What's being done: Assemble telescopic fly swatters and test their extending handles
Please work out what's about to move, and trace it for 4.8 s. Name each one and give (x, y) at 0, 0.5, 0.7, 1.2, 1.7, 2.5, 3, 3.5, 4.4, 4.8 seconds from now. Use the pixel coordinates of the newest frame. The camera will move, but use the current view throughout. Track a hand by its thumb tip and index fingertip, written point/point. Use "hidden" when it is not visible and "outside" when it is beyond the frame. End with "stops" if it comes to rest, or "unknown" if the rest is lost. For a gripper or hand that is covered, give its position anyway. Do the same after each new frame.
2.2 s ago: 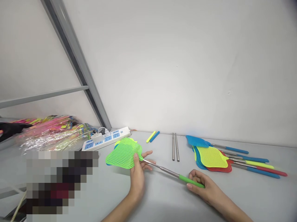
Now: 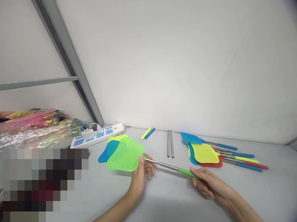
green fly swatter: (140, 157) (139, 157) (138, 159) (135, 160) (139, 163) (142, 160) (142, 159) (145, 160) (138, 170) (139, 174)
left hand: (144, 155)/(151, 160) (143, 154)/(149, 158) (143, 155)/(149, 159) (139, 156)/(146, 159) (143, 159)/(151, 162) (147, 157)/(154, 160) (148, 157)/(156, 161) (155, 158)/(159, 162) (153, 159)/(154, 175) (154, 162)/(163, 179)
right hand: (192, 168)/(193, 184) (190, 170)/(190, 174) (191, 169)/(193, 178) (188, 170)/(187, 171) (187, 169)/(186, 184) (190, 166)/(190, 178) (191, 166)/(193, 182) (194, 160)/(200, 179) (191, 163)/(192, 181) (190, 165)/(196, 184)

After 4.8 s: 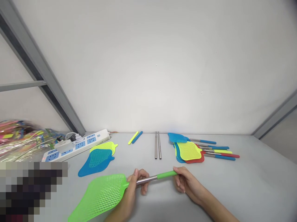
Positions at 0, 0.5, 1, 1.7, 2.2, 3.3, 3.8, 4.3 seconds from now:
green fly swatter: (124, 185) (126, 191) (124, 178) (128, 169) (130, 177) (211, 153) (210, 149) (210, 146)
blue fly swatter: (184, 139) (184, 139) (184, 139) (184, 139) (184, 139) (184, 139) (184, 138) (188, 147)
left hand: (140, 169)/(149, 185) (141, 171)/(156, 178) (131, 163)/(143, 162) (128, 166)/(136, 161) (132, 173)/(140, 171) (159, 163)/(165, 153) (175, 142)/(175, 136) (177, 153)/(182, 143)
right hand: (175, 166)/(181, 184) (175, 165)/(179, 182) (174, 166)/(174, 180) (176, 163)/(180, 182) (177, 161)/(184, 181) (234, 149)/(233, 152) unknown

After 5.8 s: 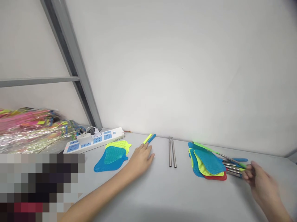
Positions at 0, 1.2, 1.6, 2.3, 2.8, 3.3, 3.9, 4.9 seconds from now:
blue mesh swatter head: (111, 159) (112, 162) (133, 175) (133, 202) (139, 202) (138, 200) (138, 197) (134, 177)
telescopic metal rod: (174, 152) (178, 164) (179, 166) (174, 169) (175, 175) (178, 186) (175, 190) (173, 195)
left hand: (154, 155)/(152, 148) (134, 160)/(135, 160) (149, 177)/(150, 179) (156, 188)/(156, 192) (155, 170)/(158, 179) (153, 168)/(157, 176) (156, 172)/(157, 184) (153, 170)/(157, 167)

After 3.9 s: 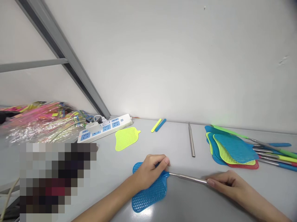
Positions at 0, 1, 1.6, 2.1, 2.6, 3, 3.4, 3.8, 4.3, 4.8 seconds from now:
blue mesh swatter head: (149, 187) (144, 166) (151, 166) (155, 167) (157, 168) (155, 167) (160, 173) (157, 189) (270, 130) hidden
telescopic metal rod: (191, 178) (189, 182) (191, 182) (196, 182) (199, 184) (200, 181) (205, 184) (216, 204) (246, 186) (261, 188)
blue handle grip: (161, 125) (161, 125) (161, 125) (161, 125) (161, 125) (161, 125) (161, 125) (161, 125) (162, 124) (176, 133)
left hand: (168, 160)/(170, 172) (164, 158)/(169, 155) (154, 149)/(149, 150) (157, 152)/(149, 153) (158, 153)/(150, 153) (161, 165)/(163, 156) (166, 176)/(167, 166) (142, 135)/(154, 141) (161, 130)/(163, 127) (168, 140)/(172, 139)
right hand: (207, 183)/(220, 202) (204, 180)/(219, 200) (206, 190)/(212, 210) (210, 183)/(207, 197) (212, 184)/(210, 198) (215, 182)/(213, 197) (219, 186)/(219, 197) (225, 201)/(225, 218) (246, 194)/(239, 192) (238, 166)/(215, 165)

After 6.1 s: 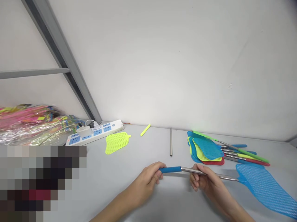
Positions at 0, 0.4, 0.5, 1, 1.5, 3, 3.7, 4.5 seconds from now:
blue mesh swatter head: (265, 187) (258, 186) (258, 184) (246, 172) (230, 167) (204, 157) (197, 152) (125, 151)
telescopic metal rod: (207, 174) (203, 187) (204, 188) (198, 183) (194, 191) (184, 190) (184, 194) (161, 172)
blue handle grip: (170, 170) (177, 190) (178, 193) (175, 190) (177, 202) hidden hidden (181, 183)
left hand: (161, 172)/(167, 171) (172, 191)/(169, 200) (174, 195)/(171, 202) (175, 192)/(167, 203) (178, 198)/(165, 214) (178, 204)/(180, 215) unknown
right hand: (199, 164)/(198, 181) (187, 173)/(192, 214) (186, 175)/(194, 218) (196, 165)/(203, 189) (191, 174)/(205, 200) (195, 165)/(189, 171) (190, 169)/(179, 175) (180, 182)/(175, 191)

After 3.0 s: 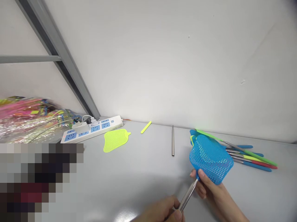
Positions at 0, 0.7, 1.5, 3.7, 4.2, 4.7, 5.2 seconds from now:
blue mesh swatter head: (211, 160) (202, 154) (123, 151) (141, 193) (140, 190) (138, 189) (137, 186)
telescopic metal rod: (188, 195) (188, 199) (163, 175) (201, 208) (201, 206) (202, 204) (203, 200)
blue handle grip: hidden hidden (184, 188) (232, 219) (236, 219) (238, 216) (244, 214)
right hand: (201, 169)/(193, 174) (195, 172)/(183, 177) (184, 187)/(178, 196) (181, 194)/(186, 214) (183, 191)/(188, 210) (184, 189)/(190, 209) (187, 188)/(194, 207)

